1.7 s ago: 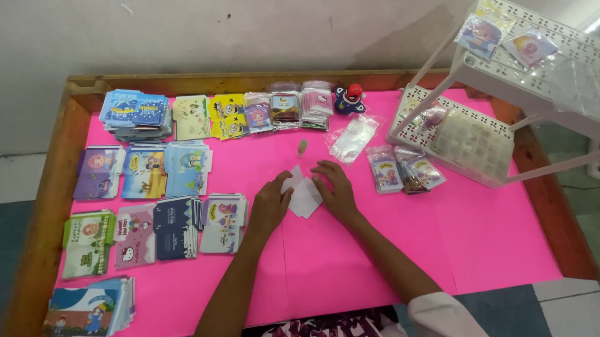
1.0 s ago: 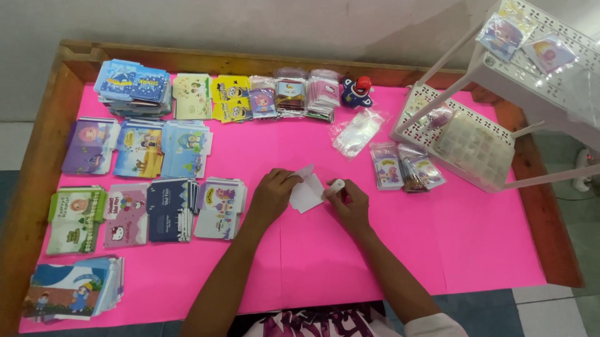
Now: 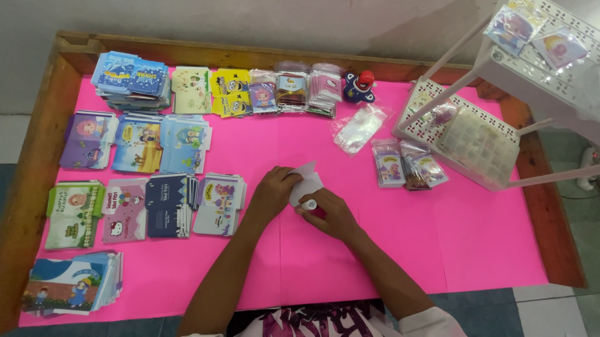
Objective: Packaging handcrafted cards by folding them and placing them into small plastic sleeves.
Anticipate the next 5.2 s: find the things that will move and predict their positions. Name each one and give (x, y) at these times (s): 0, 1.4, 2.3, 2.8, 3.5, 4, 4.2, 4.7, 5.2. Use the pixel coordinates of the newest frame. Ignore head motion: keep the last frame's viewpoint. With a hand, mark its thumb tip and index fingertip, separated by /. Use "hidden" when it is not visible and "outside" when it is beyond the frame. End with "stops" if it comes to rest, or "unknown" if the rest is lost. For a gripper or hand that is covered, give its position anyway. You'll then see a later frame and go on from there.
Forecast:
small glue stick: (307, 206) (322, 196) (315, 201) (325, 177) (323, 194) (315, 201) (306, 207) (328, 178) (325, 177)
right hand: (299, 210)/(299, 200) (312, 196)/(317, 193) (306, 203)/(308, 197) (317, 179)/(322, 171) (312, 196)/(317, 192) (306, 204)/(308, 198) (297, 210)/(297, 201) (321, 181)/(324, 173) (318, 178)/(321, 170)

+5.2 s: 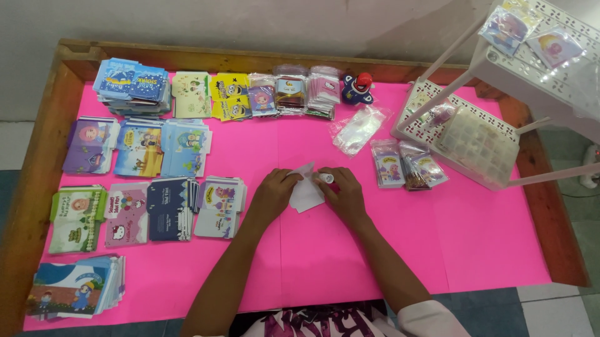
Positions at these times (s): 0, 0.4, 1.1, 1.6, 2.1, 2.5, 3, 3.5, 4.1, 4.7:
small glue stick: (324, 178) (321, 195) (308, 207) (328, 179) (325, 178) (316, 198) (310, 205) (329, 183) (329, 179) (316, 185)
right hand: (317, 180)/(320, 171) (311, 197)/(316, 193) (298, 209)/(298, 203) (320, 181)/(323, 174) (318, 180)/(322, 172) (308, 201)/(311, 195) (301, 207)/(301, 201) (319, 185)/(325, 181) (326, 181)/(330, 172) (316, 188)/(317, 177)

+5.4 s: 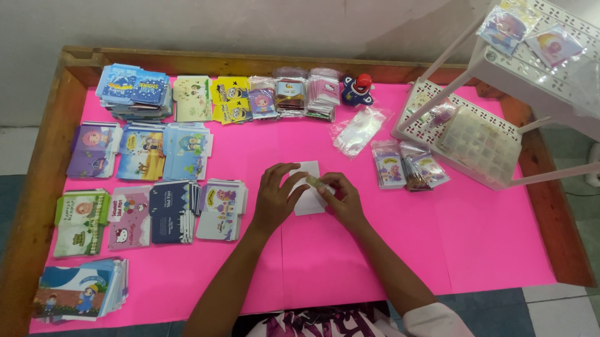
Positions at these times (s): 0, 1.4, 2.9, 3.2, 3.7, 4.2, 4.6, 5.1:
small glue stick: (320, 185) (336, 175) (307, 129) stops
left hand: (308, 183)/(307, 172) (301, 183)/(301, 184) (311, 204)/(312, 198) (306, 205)/(308, 196) (301, 208)/(308, 192) (296, 209)/(307, 189) stops
right hand: (319, 188)/(321, 178) (330, 177)/(335, 169) (322, 206)/(324, 196) (322, 203)/(324, 198) (321, 202)/(323, 197) (307, 207)/(308, 207) (300, 208)/(308, 207) (306, 207)/(312, 207)

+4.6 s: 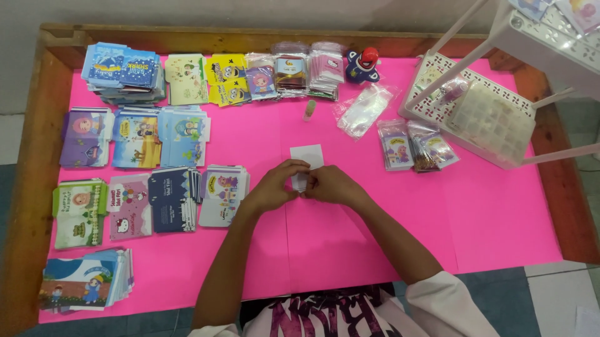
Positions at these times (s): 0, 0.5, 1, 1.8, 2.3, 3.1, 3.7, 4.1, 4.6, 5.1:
white printed paper card envelope: (306, 165) (307, 167) (308, 169) (307, 165) (308, 169) (309, 170) (309, 181) (311, 186) (312, 194) (311, 194)
left hand: (296, 196)/(310, 171) (295, 195)/(311, 171) (295, 196)/(311, 172) (297, 196)/(312, 172) (296, 197)/(312, 175) (311, 176)/(310, 165) (308, 170)/(309, 151) (308, 176)/(304, 160) (305, 175)/(306, 172) (304, 175)/(307, 177)
right hand: (304, 194)/(312, 192) (310, 192)/(316, 192) (323, 192)/(330, 190) (305, 193)/(313, 190) (325, 193)/(331, 190) (325, 184)/(335, 172) (330, 177)/(328, 166) (324, 179)/(327, 168) (325, 180)/(323, 168) (324, 180)/(318, 166)

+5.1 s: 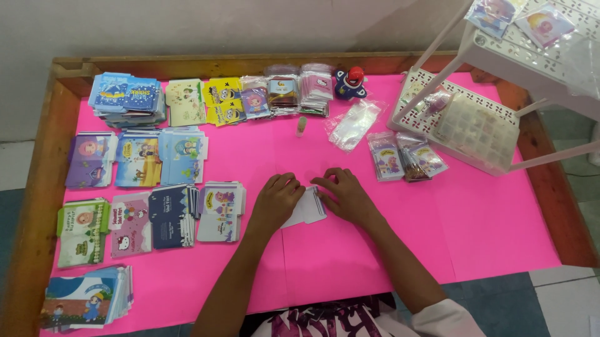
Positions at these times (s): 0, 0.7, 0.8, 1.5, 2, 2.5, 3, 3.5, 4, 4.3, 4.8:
left hand: (298, 189)/(301, 190) (290, 195)/(291, 197) (290, 196)/(292, 197) (291, 195)/(292, 197) (291, 196)/(293, 197) (291, 197)/(293, 198) (290, 197)/(292, 197) (306, 192)/(302, 184) (302, 185)/(301, 183) (302, 190)/(299, 186) (305, 193)/(303, 188)
right hand: (317, 192)/(311, 180) (321, 192)/(321, 189) (321, 186)/(320, 183) (305, 188)/(309, 186) (323, 185)/(324, 183) (302, 191)/(306, 188) (323, 184)/(325, 183) (325, 184)/(324, 180) (313, 199)/(317, 189) stops

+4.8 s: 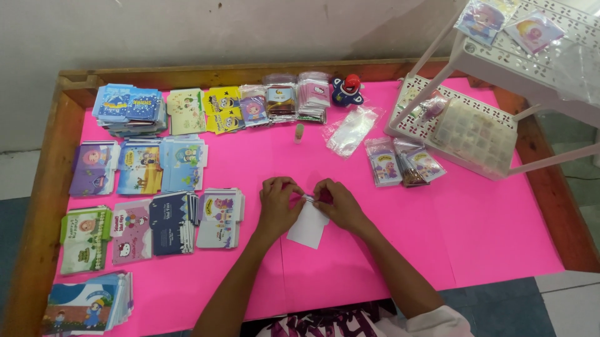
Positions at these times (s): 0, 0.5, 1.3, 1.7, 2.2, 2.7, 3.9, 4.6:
white printed paper card envelope: (308, 222) (316, 201) (310, 189) (316, 180) (321, 180) (316, 174) (307, 180) (311, 193)
left hand: (302, 199)/(300, 195) (300, 189)/(294, 178) (293, 182)/(289, 174) (305, 192)/(300, 179) (308, 194)/(304, 186) (303, 189)/(300, 185) (297, 187)/(295, 184) (301, 190)/(300, 186)
right hand: (313, 206)/(314, 195) (321, 189)/(324, 173) (319, 197)/(318, 186) (324, 185)/(332, 175) (325, 184)/(339, 164) (314, 187)/(318, 180) (317, 192)/(320, 191) (315, 186)/(316, 187)

